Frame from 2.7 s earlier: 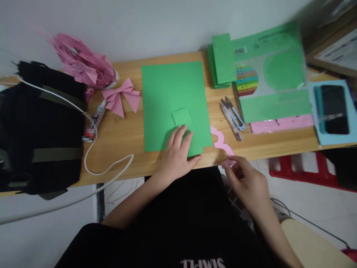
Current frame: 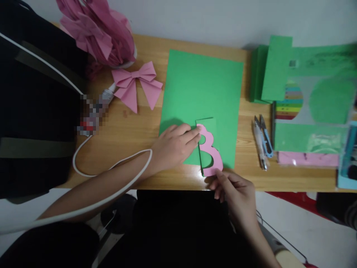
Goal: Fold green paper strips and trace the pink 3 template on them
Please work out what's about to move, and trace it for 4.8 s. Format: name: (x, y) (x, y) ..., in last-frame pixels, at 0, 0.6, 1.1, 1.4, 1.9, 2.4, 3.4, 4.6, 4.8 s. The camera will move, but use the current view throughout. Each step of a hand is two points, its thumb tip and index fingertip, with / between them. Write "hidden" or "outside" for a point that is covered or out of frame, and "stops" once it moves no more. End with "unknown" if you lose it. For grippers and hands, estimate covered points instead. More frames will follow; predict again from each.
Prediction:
right hand: (215, 170)/(212, 186) (213, 170)/(212, 186) (213, 170)/(211, 184) (213, 169)/(211, 184) (213, 169)/(211, 183) (226, 171)/(223, 188) (195, 161)/(208, 135) (203, 167)/(215, 138) (203, 169)/(215, 139)

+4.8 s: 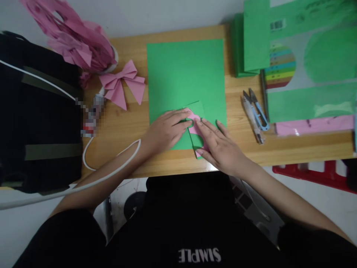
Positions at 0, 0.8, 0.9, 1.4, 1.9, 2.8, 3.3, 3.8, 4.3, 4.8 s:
clear plastic pen: (253, 120) (253, 120) (253, 120) (253, 120) (253, 120) (253, 120) (249, 109) (273, 75) (222, 86) (222, 91)
left hand: (184, 129)/(192, 124) (181, 126)/(190, 123) (177, 122)/(185, 118) (181, 133)/(189, 126) (184, 151)/(193, 131) (191, 150)/(192, 134) (190, 149)/(193, 133) (192, 149)/(195, 131) stops
right hand: (196, 151)/(199, 120) (194, 151)/(198, 123) (194, 151)/(198, 122) (194, 150)/(197, 122) (194, 151)/(197, 122) (195, 140)/(192, 122) (248, 113)/(249, 99) (243, 81)/(229, 70) (190, 79)/(188, 94) (193, 96)/(189, 104)

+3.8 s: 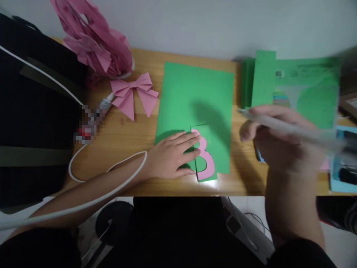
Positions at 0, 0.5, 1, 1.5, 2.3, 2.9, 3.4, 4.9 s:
clear plastic pen: (296, 132) (236, 120) (232, 121) (231, 122) (232, 122) (235, 125) (239, 129) (246, 130)
right hand: (266, 128)/(253, 115) (207, 107)/(202, 119) (205, 120)/(200, 127) (203, 121)/(199, 127) (205, 121)/(200, 128) (207, 122)/(202, 129) (210, 123)/(204, 130) (212, 126)/(208, 134)

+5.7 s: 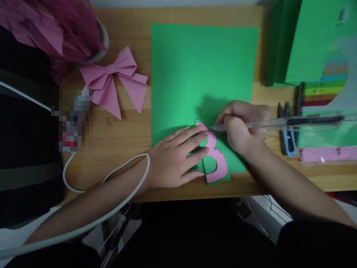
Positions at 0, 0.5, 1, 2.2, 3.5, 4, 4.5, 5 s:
clear plastic pen: (282, 123) (279, 121) (308, 124) (281, 131) (288, 134) (290, 134) (337, 141) (284, 150)
right hand: (226, 118)/(220, 130) (225, 120)/(221, 131) (256, 104)/(242, 118) (229, 122)/(224, 134) (234, 125)/(227, 136) (235, 126)/(229, 138) (275, 105)/(250, 124) (238, 132)/(228, 138)

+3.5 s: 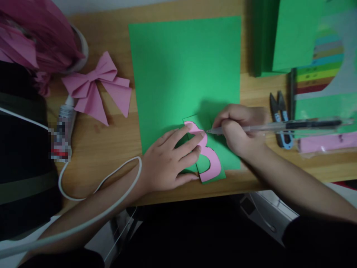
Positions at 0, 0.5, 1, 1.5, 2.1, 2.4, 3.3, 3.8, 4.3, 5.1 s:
clear plastic pen: (277, 127) (278, 126) (325, 130) (274, 143) (274, 145) (276, 148) (282, 150) (283, 151) (280, 152) (278, 162)
right hand: (223, 121)/(215, 133) (223, 122)/(218, 136) (258, 97)/(235, 119) (227, 128)/(217, 135) (227, 130)/(217, 138) (227, 131)/(217, 140) (228, 135)/(219, 146) (227, 137)/(218, 147) (226, 138)/(217, 150) (225, 146)/(214, 157)

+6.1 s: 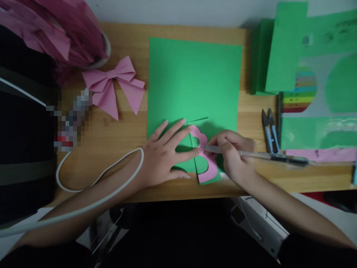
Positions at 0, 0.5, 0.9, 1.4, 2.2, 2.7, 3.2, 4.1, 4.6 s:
clear plastic pen: (258, 155) (245, 143) (242, 142) (239, 142) (247, 143) (251, 145) (249, 144) (256, 143) (255, 143)
right hand: (218, 139)/(211, 152) (208, 130)/(198, 138) (205, 128)/(196, 136) (203, 127)/(195, 135) (204, 129)/(200, 141) (210, 131)/(202, 141) (209, 131)/(201, 140) (215, 134)/(208, 143) (215, 137)/(209, 148)

